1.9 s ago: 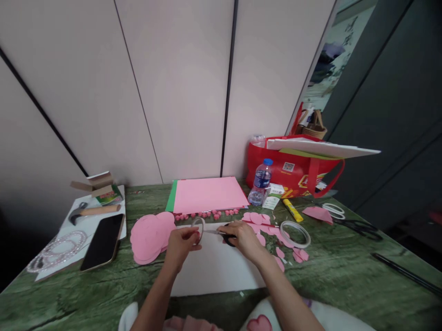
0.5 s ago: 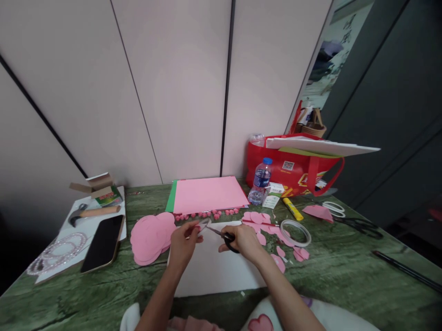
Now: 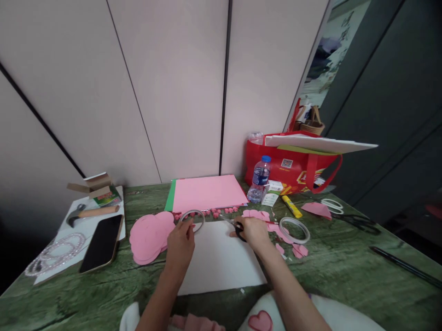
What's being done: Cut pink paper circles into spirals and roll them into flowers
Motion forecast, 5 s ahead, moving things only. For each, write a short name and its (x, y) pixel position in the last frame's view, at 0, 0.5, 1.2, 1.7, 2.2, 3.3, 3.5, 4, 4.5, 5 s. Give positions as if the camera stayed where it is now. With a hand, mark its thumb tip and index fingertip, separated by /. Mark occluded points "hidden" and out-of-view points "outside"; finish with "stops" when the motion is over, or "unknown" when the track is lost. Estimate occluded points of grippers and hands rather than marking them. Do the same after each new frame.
small black-handled scissors: (235, 227) (229, 237) (226, 239) (249, 233) stops
thin tape roll: (192, 222) (199, 244) (205, 243) stops
small rolled pink paper flower: (195, 236) (195, 239) (200, 234) (201, 234) (202, 234) (212, 236) (212, 237) (210, 235) stops
left hand: (193, 228)/(198, 220) (199, 240)/(202, 239) (202, 234)/(205, 228) (202, 235)/(205, 229) (203, 235)/(205, 230) (212, 239)/(216, 235) (212, 240)/(216, 234) (212, 237)/(214, 233) (210, 232)/(210, 227) (213, 234)/(214, 230)
right hand: (230, 235)/(235, 228) (241, 240)/(228, 242) (226, 238)/(223, 238) (225, 238)/(224, 239) (224, 238)/(224, 240) (212, 237)/(214, 243) (212, 237)/(214, 243) (212, 235)/(215, 235) (213, 231)/(214, 234) (214, 232)/(211, 236)

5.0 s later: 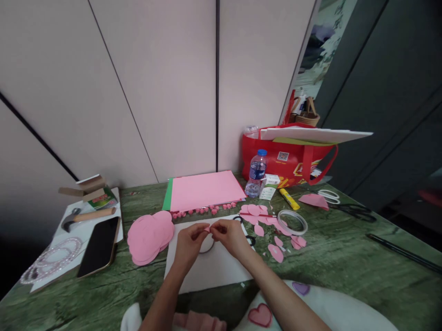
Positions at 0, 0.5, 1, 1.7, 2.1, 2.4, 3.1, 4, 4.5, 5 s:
left hand: (210, 231)/(212, 227) (210, 232)/(212, 227) (208, 230)/(208, 224) (210, 230)/(210, 224) (209, 230)/(211, 225) (209, 230)/(209, 224) (210, 229)/(210, 224) (202, 224)/(202, 218) (206, 228)/(208, 222) (208, 231)/(211, 225)
right hand: (212, 229)/(209, 233) (212, 230)/(210, 233) (210, 227)/(209, 230) (212, 228)/(209, 231) (212, 228)/(210, 231) (211, 227)/(210, 230) (212, 226)/(211, 228) (233, 211)/(232, 210) (212, 225)/(211, 225) (212, 226)/(211, 228)

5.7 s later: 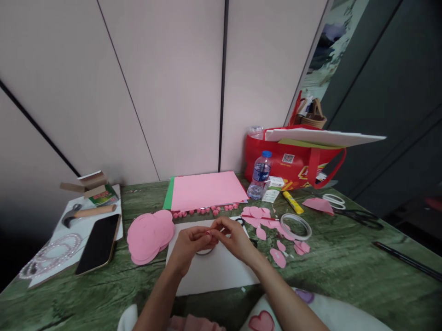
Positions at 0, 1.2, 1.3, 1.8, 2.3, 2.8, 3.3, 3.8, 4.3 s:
small rolled pink paper flower: (209, 233) (208, 229) (208, 230) (208, 229) (207, 228) (205, 228) (206, 230) (222, 213) (223, 213)
left hand: (213, 237)/(215, 231) (212, 231)/(212, 229) (212, 231)/(213, 231) (212, 230)/(213, 231) (210, 230)/(213, 229) (208, 228)/(211, 230) (208, 229)/(211, 231) (202, 227)/(203, 225) (203, 228)/(203, 225)
right hand: (211, 231)/(212, 232) (211, 229)/(204, 228) (210, 231)/(203, 230) (211, 228)/(202, 228) (210, 229)/(203, 228) (210, 232)/(206, 228) (210, 233)/(207, 232) (223, 214)/(222, 214) (223, 215)/(224, 215)

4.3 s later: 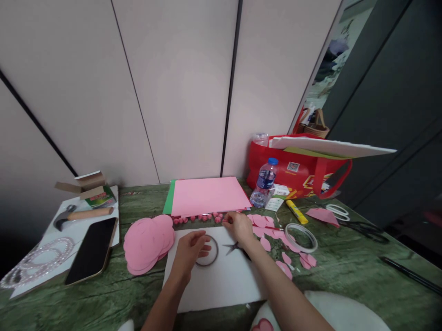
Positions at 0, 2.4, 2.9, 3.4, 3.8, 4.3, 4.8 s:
thin red rolling tool: (264, 228) (264, 228) (264, 228) (264, 228) (256, 225) (255, 226) (226, 213)
pink paper spiral: hidden (146, 236) (147, 235) (145, 230) (141, 226) (148, 219) (194, 230)
left hand: (207, 236)/(206, 233) (165, 238)/(161, 230) (157, 238)/(156, 231) (148, 238)/(149, 229) (131, 229)/(126, 221) (140, 224)/(136, 213) (184, 226)/(180, 216)

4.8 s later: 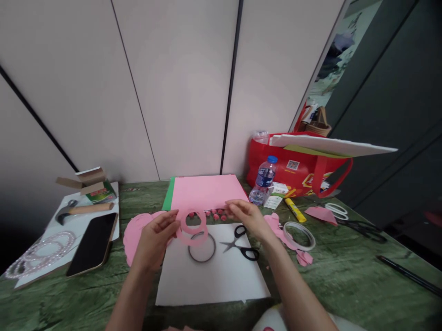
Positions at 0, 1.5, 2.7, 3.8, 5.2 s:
thin red rolling tool: (224, 211) (245, 222) (226, 221) (243, 223) (244, 222)
pink paper spiral: (191, 226) (209, 228) (199, 227) (206, 252) (202, 252)
left hand: (181, 222)/(178, 212) (198, 226)/(197, 218) (198, 225)/(200, 219) (206, 231)/(205, 233) (203, 227)/(201, 233)
right hand: (232, 207)/(227, 206) (215, 218)/(213, 214) (222, 220)/(219, 217) (208, 231)/(208, 228) (208, 231)/(203, 229)

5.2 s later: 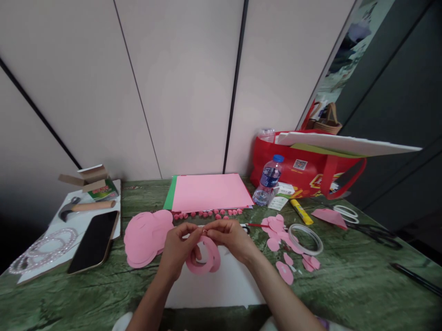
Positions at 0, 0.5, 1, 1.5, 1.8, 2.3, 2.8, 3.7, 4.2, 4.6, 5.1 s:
pink paper spiral: (203, 255) (203, 258) (202, 257) (202, 256) (201, 257) (200, 257) (201, 257) (203, 258) (205, 244) stops
pink paper spiral: (141, 236) (141, 236) (141, 236) (141, 236) (141, 236) (141, 236) (141, 236) (141, 236) (141, 236) (141, 236) (150, 227)
left hand: (204, 228)/(202, 234) (208, 231)/(204, 237) (207, 231)/(203, 238) (206, 232)/(203, 238) (205, 232)/(204, 239) (204, 232)/(203, 239) (206, 232)/(204, 240) (207, 232)/(205, 240) (183, 227)/(181, 222) unknown
right hand: (209, 233)/(204, 230) (205, 235)/(206, 233) (208, 233)/(205, 233) (208, 232)/(205, 235) (208, 232)/(204, 236) (208, 232)/(204, 235) (208, 233)/(205, 236) (210, 233)/(209, 226) (214, 227)/(213, 223) (216, 224)/(216, 221) (216, 224)/(215, 221)

